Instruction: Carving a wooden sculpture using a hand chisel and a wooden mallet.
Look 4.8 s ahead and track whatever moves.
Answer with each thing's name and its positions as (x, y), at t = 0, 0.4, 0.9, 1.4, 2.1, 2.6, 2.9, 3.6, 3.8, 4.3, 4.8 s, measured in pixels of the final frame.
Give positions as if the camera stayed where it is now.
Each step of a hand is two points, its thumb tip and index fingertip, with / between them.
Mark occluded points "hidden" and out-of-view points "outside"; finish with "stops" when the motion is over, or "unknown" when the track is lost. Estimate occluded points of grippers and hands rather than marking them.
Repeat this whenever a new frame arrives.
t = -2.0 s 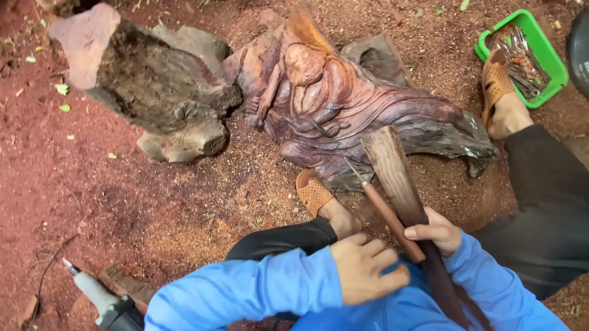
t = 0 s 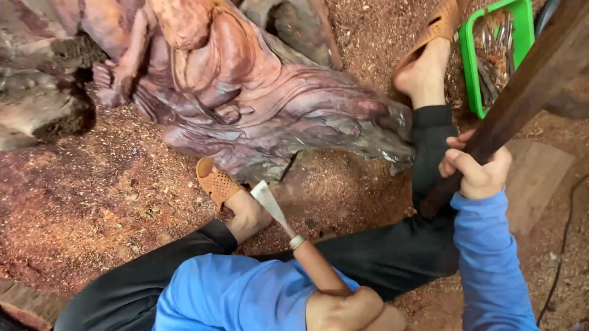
wood-handled chisel: (311, 260) (389, 126) (389, 100) (396, 80) (381, 81) (380, 82) (381, 81) (370, 82) (367, 85) (349, 113) (371, 91)
dark wooden club mallet: (511, 106) (520, 146) (523, 140) (502, 109) (490, 103) (493, 102) (486, 101) (483, 100) (477, 101) (441, 118) (510, 136)
left hand: (377, 293)/(362, 321) (445, 149)/(460, 131) (441, 113)/(463, 91) (451, 78)/(464, 56) (445, 71)/(444, 49) (431, 72)/(439, 49) (428, 71)/(438, 44) (416, 71)/(424, 45) (416, 70)/(420, 43) (394, 89)/(392, 65) (422, 84)/(432, 54)
right hand: (456, 156)/(464, 140) (488, 154)/(499, 135) (487, 144)/(502, 130) (462, 142)/(468, 131) (452, 142)/(461, 127) (452, 141)/(464, 121) (446, 142)/(457, 129) (443, 147)/(455, 129) (440, 146)/(455, 126) (419, 166)/(433, 150) (465, 144)/(482, 129)

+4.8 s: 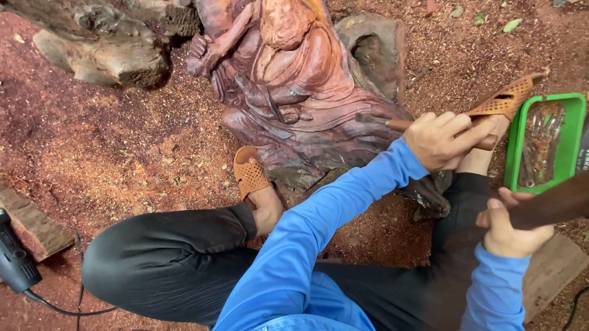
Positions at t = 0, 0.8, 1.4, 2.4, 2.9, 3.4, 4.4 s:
wood-handled chisel: (421, 130) (410, 115) (394, 123) (386, 124) (393, 145) (386, 135) (384, 140)
dark wooden club mallet: (543, 210) (531, 155) (488, 149) (479, 149) (533, 223) (472, 163) (496, 193)
left hand: (473, 137)/(493, 113) (468, 116)/(470, 89) (457, 118)/(458, 100) (431, 117)/(433, 101) (450, 154)/(439, 148) (445, 137)/(431, 132) (437, 143)/(428, 135)
right hand: (496, 204)/(516, 195) (493, 185)/(506, 171) (484, 181)/(504, 159) (463, 196)/(478, 181) (487, 217)/(504, 208) (453, 199)/(471, 186) (453, 206)/(466, 195)

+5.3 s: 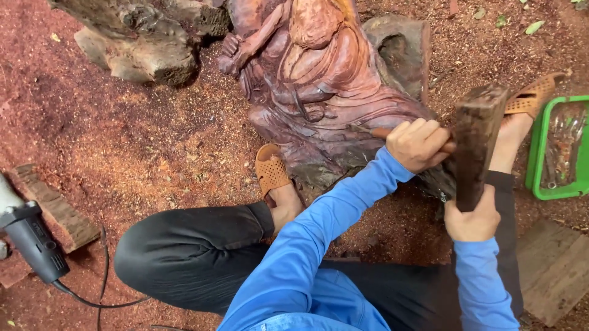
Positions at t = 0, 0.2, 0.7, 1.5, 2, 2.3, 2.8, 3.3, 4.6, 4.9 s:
wood-handled chisel: (399, 137) (401, 139) (386, 146) (374, 212) (372, 121) (366, 118) (353, 124) (357, 116) (319, 113) (392, 162)
dark wooden club mallet: (473, 161) (486, 164) (454, 173) (520, 212) (447, 207) (396, 207) (308, 224) (332, 172) (450, 180) (576, 236)
left hand: (457, 142)/(442, 136) (453, 139)/(442, 135) (433, 148)/(425, 145) (402, 244)/(405, 231) (397, 173)/(386, 157) (387, 165)/(374, 153) (356, 159)/(351, 140) (364, 150)/(357, 132) (340, 102)/(344, 91) (442, 189)/(441, 184)
right hand: (458, 202)/(474, 185) (457, 199)/(475, 180) (429, 210)/(441, 200) (464, 239)/(504, 209) (384, 216)/(391, 224) (357, 212)/(365, 213) (337, 219)/(343, 214) (352, 198)/(360, 195) (402, 213)/(424, 199) (556, 244)/(565, 209)

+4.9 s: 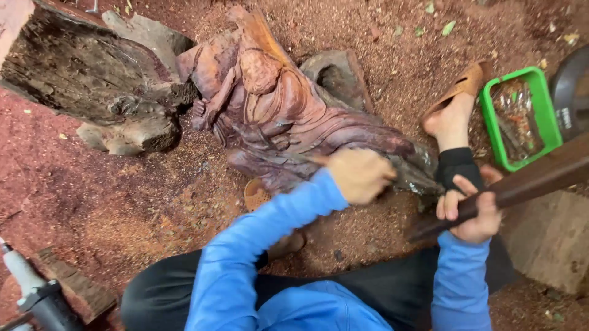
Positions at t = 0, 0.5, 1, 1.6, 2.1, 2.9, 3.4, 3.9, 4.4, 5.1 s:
wood-handled chisel: (336, 164) (398, 129) (393, 127) (382, 124) (387, 132) (386, 127) (388, 130) (386, 136) (385, 132) (370, 132)
dark wooden club mallet: (511, 188) (507, 203) (484, 174) (449, 174) (486, 199) (445, 169) (456, 176) (480, 180) (477, 181) (435, 168)
left hand: (382, 176)/(383, 173) (447, 146)/(447, 133) (443, 138)/(439, 128) (433, 138)/(424, 129) (441, 142)/(430, 136) (436, 140)/(430, 135) (430, 144)/(423, 134) (432, 152)/(429, 143) (432, 144)/(424, 137) (422, 147)/(414, 139)
right hand: (496, 200)/(495, 168) (444, 222)/(459, 208) (416, 210)/(425, 204) (397, 220)/(402, 213) (421, 220)/(426, 212) (404, 220)/(407, 214) (400, 219)/(402, 216) (418, 223)/(422, 217) (409, 218)/(412, 214) (399, 219)/(401, 214)

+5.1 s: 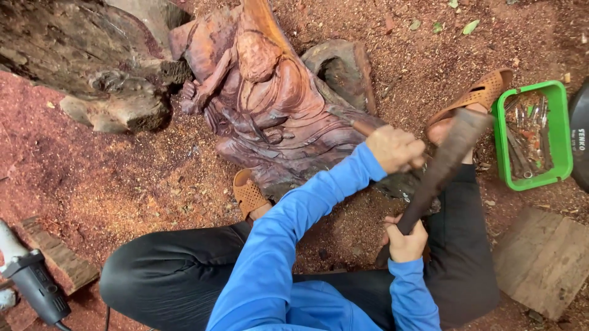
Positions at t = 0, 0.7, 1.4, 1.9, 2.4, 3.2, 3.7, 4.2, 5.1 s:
wood-handled chisel: (373, 135) (380, 140) (380, 139) (373, 145) (375, 138) (369, 138) (365, 127) (373, 125) (359, 140)
dark wooden club mallet: (435, 179) (445, 178) (461, 199) (470, 194) (483, 205) (452, 182) (467, 168) (448, 177) (425, 182)
left hand: (425, 157)/(417, 148) (423, 161)/(422, 151) (416, 159)/(414, 155) (419, 164)/(412, 159) (420, 155)/(411, 156) (412, 155)/(405, 153) (415, 137)/(404, 138) (417, 137)/(403, 131) (398, 158)/(393, 154)
right hand: (391, 227)/(394, 223) (400, 228)/(404, 224) (396, 232)/(399, 228) (403, 236)/(408, 233) (401, 228)/(407, 225) (398, 228)/(403, 223) (401, 217)/(401, 208) (396, 222)/(397, 218) (391, 232)/(396, 225)

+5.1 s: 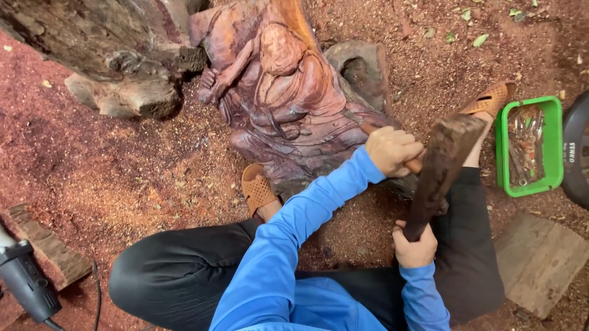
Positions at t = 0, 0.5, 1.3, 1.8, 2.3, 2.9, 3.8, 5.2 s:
wood-handled chisel: (380, 139) (392, 140) (313, 143) (167, 156) (172, 166) (212, 142) (422, 125) (411, 123)
dark wooden club mallet: (434, 184) (516, 223) (422, 198) (427, 200) (432, 202) (482, 301) (527, 232) (520, 187)
left hand: (418, 157)/(414, 153) (426, 166)/(424, 156) (348, 186)/(351, 175) (203, 141)/(199, 126) (217, 154)/(209, 139) (222, 158)/(232, 145) (449, 156)/(454, 145) (439, 150)/(443, 138)
right hand: (401, 231)/(405, 224) (432, 239)/(441, 235) (397, 219)/(405, 215) unknown

